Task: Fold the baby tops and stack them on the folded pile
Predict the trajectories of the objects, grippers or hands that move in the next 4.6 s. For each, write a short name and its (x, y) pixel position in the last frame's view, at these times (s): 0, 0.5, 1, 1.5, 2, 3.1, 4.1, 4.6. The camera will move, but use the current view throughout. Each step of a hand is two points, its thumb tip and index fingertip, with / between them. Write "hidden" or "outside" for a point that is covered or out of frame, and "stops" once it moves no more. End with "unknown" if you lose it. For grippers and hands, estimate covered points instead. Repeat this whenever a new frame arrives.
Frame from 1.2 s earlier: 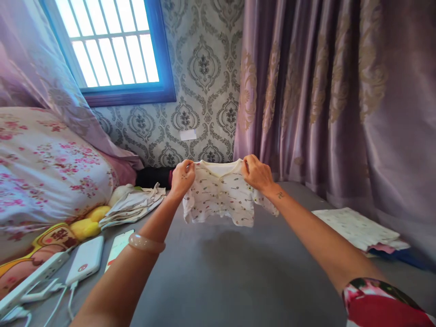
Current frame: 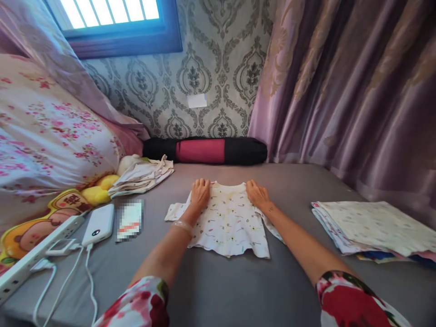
white patterned long-sleeved baby top: (228, 218) (226, 205) (227, 200) (228, 200) (233, 198) (225, 197) stops
left hand: (207, 187)/(208, 186) (208, 178)/(209, 178) (211, 176)/(210, 178) (214, 174)/(213, 175) (231, 181)/(232, 178) (257, 193)/(251, 184) (255, 193)/(248, 181) (259, 210)/(255, 204)
right hand: (247, 186)/(248, 188) (244, 178)/(244, 180) (242, 177)/(242, 178) (239, 175)/(239, 176) (260, 178)/(259, 186) (282, 187)/(283, 190) (251, 183)/(250, 180) (254, 183)/(251, 179)

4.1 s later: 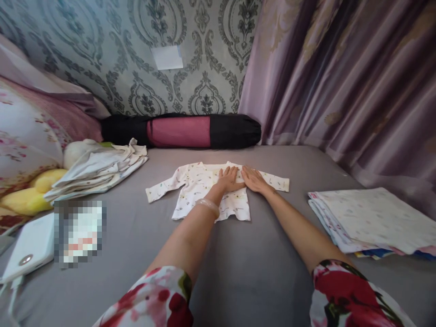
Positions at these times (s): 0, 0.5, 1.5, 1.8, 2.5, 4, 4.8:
left hand: (246, 184)/(239, 169) (251, 207)/(246, 199) (257, 215)/(253, 216) (260, 221)/(257, 222) (184, 191)/(190, 188) (149, 185)/(148, 186) (148, 177)/(136, 176)
right hand: (241, 172)/(240, 167) (245, 171)/(242, 166) (248, 180)/(243, 183) (249, 180)/(243, 181) (220, 194)/(222, 182) (188, 172)/(183, 169) (180, 172)/(183, 166)

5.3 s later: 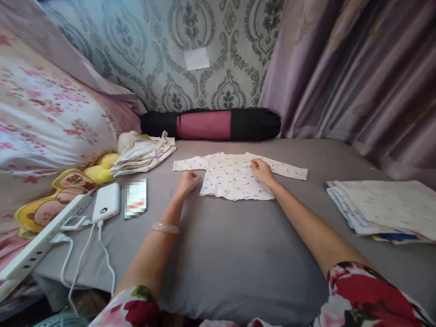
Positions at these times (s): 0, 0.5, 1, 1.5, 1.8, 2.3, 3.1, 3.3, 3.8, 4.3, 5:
left hand: (200, 178)/(198, 180) (207, 187)/(204, 190) (205, 184)/(202, 184) (207, 185)/(206, 176) (227, 180)/(228, 175) (258, 185)/(255, 179) (262, 189)/(259, 178) (262, 189)/(259, 178) (257, 168)/(258, 165) (266, 170)/(260, 159) (251, 159)/(247, 154)
right hand: (253, 165)/(250, 162) (268, 185)/(267, 181) (267, 188)/(264, 183) (268, 189)/(265, 187) (268, 184)/(264, 182) (301, 171)/(305, 170) (287, 152)/(288, 150) (285, 148)/(289, 147) (294, 148)/(295, 141) (299, 140)/(289, 141) (281, 144)/(277, 143)

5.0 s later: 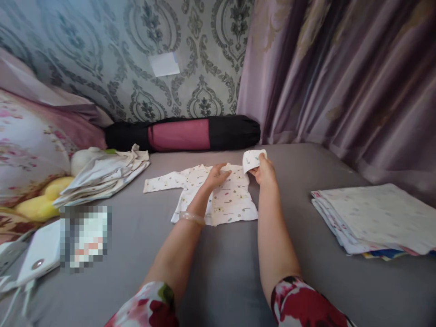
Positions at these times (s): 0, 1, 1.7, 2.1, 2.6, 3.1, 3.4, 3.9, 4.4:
left hand: (231, 172)/(227, 165) (200, 172)/(205, 170) (206, 175)/(207, 175) (208, 178)/(207, 178) (209, 182)/(209, 181) (209, 185)/(208, 176) (209, 187)/(209, 179) (197, 180)/(199, 174) (180, 178)/(185, 174)
right hand: (260, 153)/(257, 153) (209, 175)/(205, 177) (216, 177)/(219, 172) (220, 176)/(226, 169) (233, 173)/(238, 166) (221, 174)/(225, 166) (221, 175)/(225, 168) (204, 179)/(205, 171) (199, 184)/(202, 174)

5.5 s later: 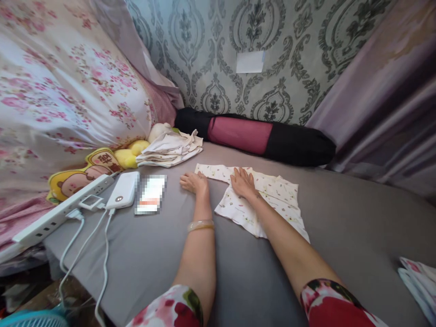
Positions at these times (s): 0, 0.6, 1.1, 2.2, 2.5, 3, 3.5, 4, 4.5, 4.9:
left hand: (198, 173)/(191, 173) (199, 174)/(193, 174) (199, 163)/(201, 160) (255, 170)/(253, 172) (267, 182)/(266, 182) (239, 174)/(245, 169) (238, 182)/(244, 175) (247, 182)/(253, 176) (253, 182)/(250, 177) (251, 182)/(244, 173)
right hand: (232, 175)/(235, 169) (232, 176)/(234, 169) (231, 177)/(234, 169) (268, 183)/(264, 180) (273, 177)/(263, 178) (268, 186)/(267, 179) (275, 189)/(272, 184) (278, 187)/(277, 180) (257, 186)/(258, 179) (269, 187)/(274, 181)

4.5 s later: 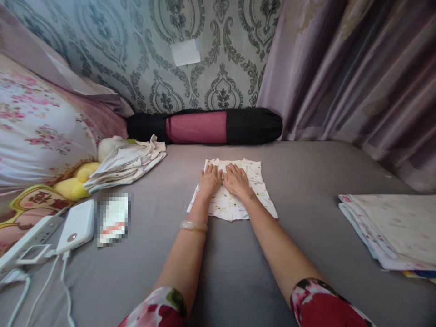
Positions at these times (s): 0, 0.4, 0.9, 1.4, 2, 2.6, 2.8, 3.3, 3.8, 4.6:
left hand: (220, 171)/(218, 167) (219, 172)/(212, 166) (218, 169)/(211, 165) (217, 169)/(210, 163) (227, 195)/(222, 183) (229, 207)/(226, 192) (227, 207)/(225, 193) (210, 199)/(206, 189) (203, 195)/(197, 186) (199, 196)/(193, 188)
right hand: (224, 174)/(225, 167) (236, 172)/(240, 165) (241, 171)/(245, 163) (242, 171)/(247, 164) (235, 188)/(235, 175) (234, 205)/(231, 191) (235, 205)/(232, 192) (248, 199)/(256, 187) (253, 197)/(257, 186) (263, 197)/(266, 187)

